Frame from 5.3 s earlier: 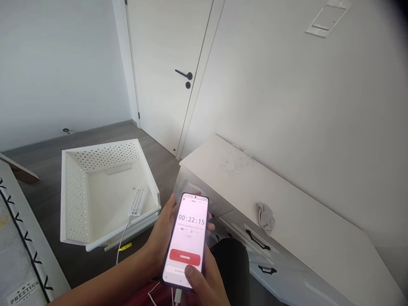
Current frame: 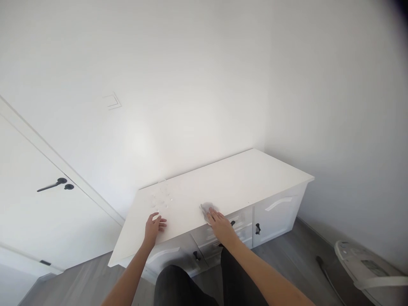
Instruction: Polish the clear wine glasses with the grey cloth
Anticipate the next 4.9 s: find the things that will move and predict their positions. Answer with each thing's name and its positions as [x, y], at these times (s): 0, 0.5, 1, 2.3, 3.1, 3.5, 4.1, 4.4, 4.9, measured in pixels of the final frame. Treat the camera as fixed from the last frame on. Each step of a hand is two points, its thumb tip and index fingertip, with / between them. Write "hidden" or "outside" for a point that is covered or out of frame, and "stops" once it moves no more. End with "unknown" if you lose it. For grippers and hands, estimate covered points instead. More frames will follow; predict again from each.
grey cloth: [208, 210] [213, 243] hidden [199, 176] [200, 174] stops
clear wine glass: [157, 206] [162, 203] [163, 202] [195, 175] stops
left hand: [161, 215]/[158, 214] [159, 202]/[165, 202] [160, 200]/[169, 197] [194, 171]/[194, 172] [198, 172]/[195, 169] stops
right hand: [213, 224]/[206, 214] [223, 240]/[220, 237] unknown

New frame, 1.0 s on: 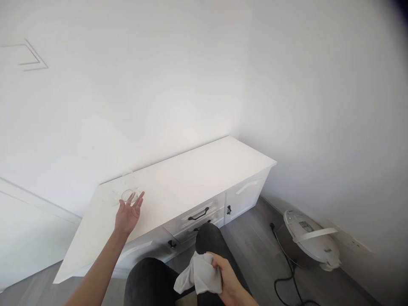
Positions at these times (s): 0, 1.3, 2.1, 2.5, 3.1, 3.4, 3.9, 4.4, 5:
clear wine glass: [129, 200] [169, 165] stops
left hand: [123, 198]/[136, 193] [167, 162]/[167, 162] [171, 162]/[169, 159] [171, 162]/[170, 160] [170, 162]/[171, 161] [174, 163]/[172, 159] [172, 163]/[172, 160] stops

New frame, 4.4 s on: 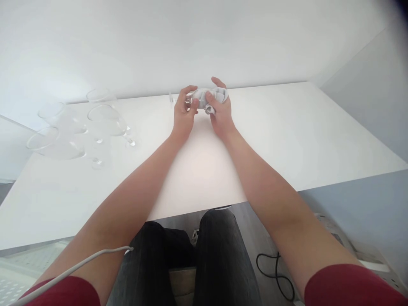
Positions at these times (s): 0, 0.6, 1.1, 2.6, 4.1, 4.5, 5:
grey cloth: [209, 99] [208, 98] [209, 100] [217, 94] [211, 90] [213, 103] [217, 99]
clear wine glass: [198, 99] [197, 99] [198, 100] [210, 96] [207, 94] [209, 100] [212, 98]
left hand: [200, 97]/[198, 90] [194, 94]/[193, 96] [198, 94]/[197, 96] [205, 102]/[211, 107] [200, 97]/[195, 111] [207, 105]/[205, 115] [210, 102]/[205, 118]
right hand: [209, 89]/[213, 79] [203, 93]/[208, 81] [213, 86]/[211, 82] [231, 81]/[226, 86] [230, 76]/[214, 85] [222, 84]/[208, 89] [227, 78]/[210, 84]

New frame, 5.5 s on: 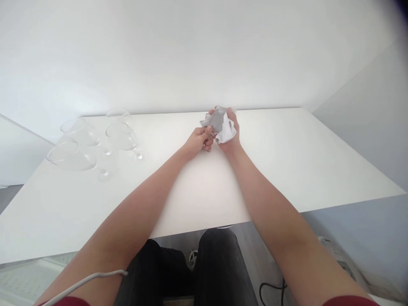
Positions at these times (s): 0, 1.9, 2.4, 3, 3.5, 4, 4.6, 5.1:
grey cloth: [221, 124] [211, 115] [216, 115] [214, 118] stops
left hand: [217, 126]/[211, 139] [208, 124]/[206, 136] [210, 122]/[208, 133] [210, 125]/[206, 134] [213, 124]/[212, 135] [212, 123]/[212, 136] [213, 125]/[208, 135] [211, 120]/[209, 131]
right hand: [230, 106]/[219, 110] [209, 117]/[215, 109] [226, 109]/[220, 108] [213, 117]/[211, 114] [209, 117]/[208, 115] [214, 115]/[208, 119] [214, 116]/[210, 114] [213, 112]/[217, 116]

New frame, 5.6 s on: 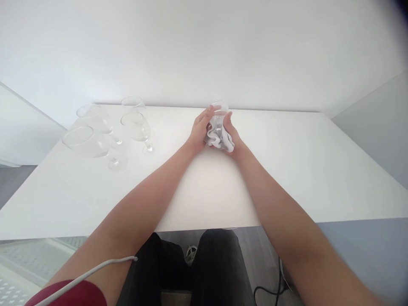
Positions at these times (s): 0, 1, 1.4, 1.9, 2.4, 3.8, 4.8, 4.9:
grey cloth: [219, 138] [216, 133] stops
clear wine glass: [219, 117] [210, 113] [208, 110] [205, 109] [207, 113] [208, 112] stops
left hand: [213, 103]/[221, 109] [200, 101]/[212, 100] [196, 102]/[211, 102] [191, 102]/[203, 98] [201, 103]/[206, 103] [201, 103]/[208, 100] [202, 105]/[209, 102] [201, 105]/[212, 104]
right hand: [225, 109]/[214, 128] [216, 119]/[213, 125] [219, 112]/[214, 122] [221, 113]/[217, 122] [213, 122]/[215, 125] stops

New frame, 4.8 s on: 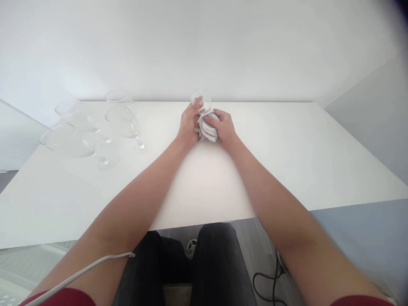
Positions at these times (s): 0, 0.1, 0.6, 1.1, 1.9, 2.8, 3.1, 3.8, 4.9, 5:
grey cloth: [208, 127] [210, 125] [209, 126] [211, 126] [210, 122] [228, 112] [233, 112] [230, 110] [227, 116] [228, 115]
left hand: [193, 97]/[201, 94] [192, 97]/[204, 96] [195, 97]/[200, 93] [193, 95]/[199, 93] [193, 94]/[199, 91] [194, 96]/[196, 93] [186, 93]/[189, 91] [214, 109]/[202, 93] [217, 116]/[204, 100] [216, 116]/[204, 100]
right hand: [204, 116]/[207, 119] [205, 116]/[208, 118] [205, 116]/[208, 120] [206, 114]/[210, 119] [215, 105]/[213, 116] [242, 100]/[233, 104] [243, 103]/[243, 107] [247, 94]/[224, 98] [240, 94]/[225, 106] [241, 94]/[225, 104]

